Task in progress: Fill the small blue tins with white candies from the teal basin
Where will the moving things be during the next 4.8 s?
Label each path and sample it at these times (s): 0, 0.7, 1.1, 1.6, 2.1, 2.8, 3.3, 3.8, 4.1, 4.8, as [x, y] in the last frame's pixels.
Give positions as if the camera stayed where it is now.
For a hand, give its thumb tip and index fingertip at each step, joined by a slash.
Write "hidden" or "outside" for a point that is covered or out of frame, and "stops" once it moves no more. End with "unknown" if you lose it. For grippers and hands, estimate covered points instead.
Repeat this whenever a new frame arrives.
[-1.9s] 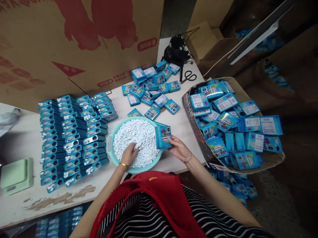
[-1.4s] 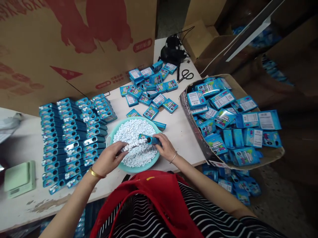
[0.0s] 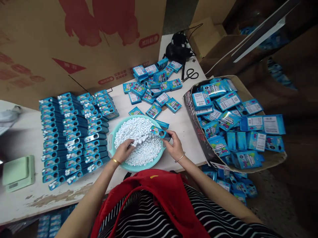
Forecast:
narrow metal scoop: [141, 139] [143, 145] [122, 132] [140, 139] [141, 144] [127, 144] [140, 142] [141, 147] [139, 148] [107, 112]
small blue tin: [160, 133] [149, 140] [155, 137] [161, 134] [151, 139] [157, 137] [159, 135] [149, 142] [149, 145] [106, 119]
left hand: [134, 146]/[135, 143] [133, 150]/[134, 151] [118, 137]/[119, 136] [133, 146]/[133, 141] [133, 150]/[133, 148] [122, 147]/[124, 147] [132, 148]/[133, 144] [132, 152]/[133, 151] [130, 156]/[132, 154] [105, 119]/[103, 116]
right hand: [164, 139]/[165, 133] [158, 145]/[154, 139] [162, 142]/[159, 135] [166, 141]/[166, 134] [160, 145]/[155, 139] [163, 143]/[160, 136] [164, 141]/[163, 134] [157, 147]/[152, 141] [155, 149]/[151, 143] [129, 115]/[136, 104]

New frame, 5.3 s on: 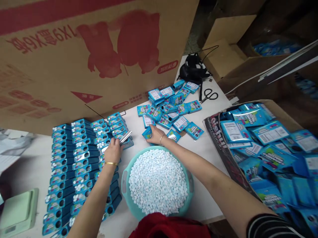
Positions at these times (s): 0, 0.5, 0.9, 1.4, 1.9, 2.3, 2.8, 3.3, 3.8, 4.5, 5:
narrow metal scoop: [124, 138] [131, 162] [150, 195] [157, 187] [163, 189] [175, 203] [182, 211] [155, 178] [170, 189] [183, 213] [152, 189]
small blue tin: [148, 134] [179, 146] [201, 192] outside [204, 191] [186, 190] [181, 191] [197, 181] [197, 181] [183, 189] [191, 183]
left hand: [123, 144]/[120, 141] [129, 172]/[127, 166] [144, 203]/[146, 201] [161, 188]/[159, 183] [160, 197]/[158, 189] [167, 219]/[167, 205] [169, 223]/[170, 220] [153, 183]/[155, 180] [161, 199]/[161, 190] [174, 223]/[174, 221] [149, 196]/[150, 193]
right hand: [147, 140]/[150, 126] [190, 140]/[178, 139] [213, 178]/[195, 175] outside [212, 207]/[207, 190] [196, 199]/[190, 189] [192, 199]/[185, 188] [204, 193]/[202, 181] [205, 191]/[202, 180] [194, 198]/[187, 187] [201, 193]/[197, 180]

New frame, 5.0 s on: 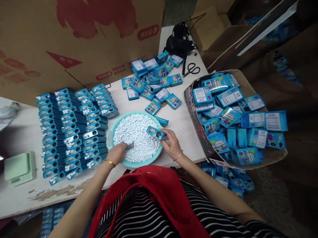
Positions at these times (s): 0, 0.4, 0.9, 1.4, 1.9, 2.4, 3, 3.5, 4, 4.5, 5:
narrow metal scoop: [130, 146] [140, 141] [140, 141] [124, 136] [138, 137] [139, 139] [136, 143] [117, 109] [109, 114] [125, 151] [136, 145]
small blue tin: [156, 134] [159, 131] [150, 137] [153, 136] [161, 131] [154, 135] [148, 140] [122, 111] [108, 116] stops
small blue tin: [153, 107] [153, 107] [153, 107] [153, 107] [153, 107] [153, 107] [153, 107] [151, 107] [149, 109] [166, 128] [150, 141]
left hand: [127, 150]/[128, 149] [135, 147]/[135, 144] [132, 147]/[134, 142] [117, 142]/[118, 139] [138, 142]/[140, 138] [132, 146]/[134, 141] [127, 150]/[128, 148] [116, 119]/[114, 112] [108, 120]/[105, 116] [120, 156]/[122, 155] [138, 145]/[139, 144]
right hand: [163, 139]/[160, 131] [163, 138]/[163, 130] [157, 142]/[152, 135] [161, 141]/[156, 133] [166, 138]/[165, 130] [162, 141]/[156, 133] [153, 144]/[149, 137] [149, 111]/[147, 103] [150, 114]/[145, 105] [165, 120]/[166, 117] [148, 138]/[151, 131]

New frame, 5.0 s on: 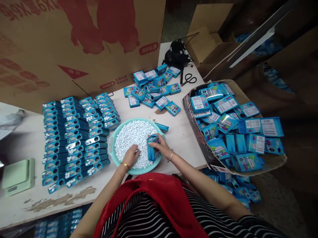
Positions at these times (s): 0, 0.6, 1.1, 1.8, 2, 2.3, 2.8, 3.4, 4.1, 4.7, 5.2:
narrow metal scoop: [138, 151] [140, 144] [144, 145] [140, 146] [142, 145] [142, 145] [147, 147] [137, 146] [144, 146] [134, 142] [140, 148]
small blue tin: [152, 147] [155, 140] [148, 144] [164, 136] [163, 138] [156, 142] [149, 145] [159, 139] [152, 142] [152, 142] [160, 138]
left hand: [140, 150]/[140, 149] [133, 152]/[135, 145] [134, 150]/[137, 152] [140, 148]/[142, 146] [138, 149]/[139, 146] [135, 152]/[137, 147] [138, 152]/[140, 154] [137, 150]/[138, 147] [136, 152]/[137, 148] [127, 150]/[128, 147] [140, 151]/[142, 148]
right hand: [150, 143]/[152, 136] [155, 145]/[155, 137] [152, 147]/[148, 141] [162, 140]/[166, 133] [162, 142]/[165, 135] [159, 146]/[156, 139] [155, 149]/[149, 142] [159, 143]/[161, 136] [156, 146]/[153, 140] [153, 146]/[153, 140] [158, 142]/[162, 135]

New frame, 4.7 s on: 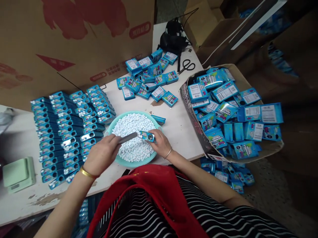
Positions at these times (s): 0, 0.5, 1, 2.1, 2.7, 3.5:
narrow metal scoop: [128, 138] [136, 143] [139, 141] [99, 123] [100, 113] [176, 106]
small blue tin: [147, 136] [156, 132] [147, 136] [111, 123] [101, 124] hidden
small blue tin: [158, 119] [158, 119] [158, 119] [156, 117] [164, 117] [179, 150]
left hand: [120, 145]/[121, 143] [137, 145]/[138, 142] [131, 150]/[133, 144] [105, 130]/[101, 126] [105, 120]/[100, 117] [170, 105]/[170, 106]
right hand: [148, 140]/[147, 134] [153, 136]/[157, 129] [151, 140]/[146, 134] [154, 118]/[154, 108] [164, 120]/[166, 115] [187, 148]/[178, 145]

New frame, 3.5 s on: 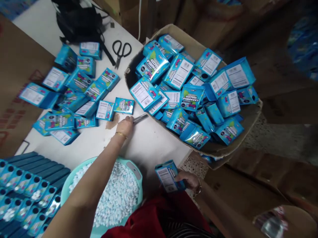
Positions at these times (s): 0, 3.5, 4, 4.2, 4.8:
narrow metal scoop: [140, 118] hidden hidden hidden [106, 226]
small blue tin: [169, 177] hidden hidden [90, 175] [129, 183]

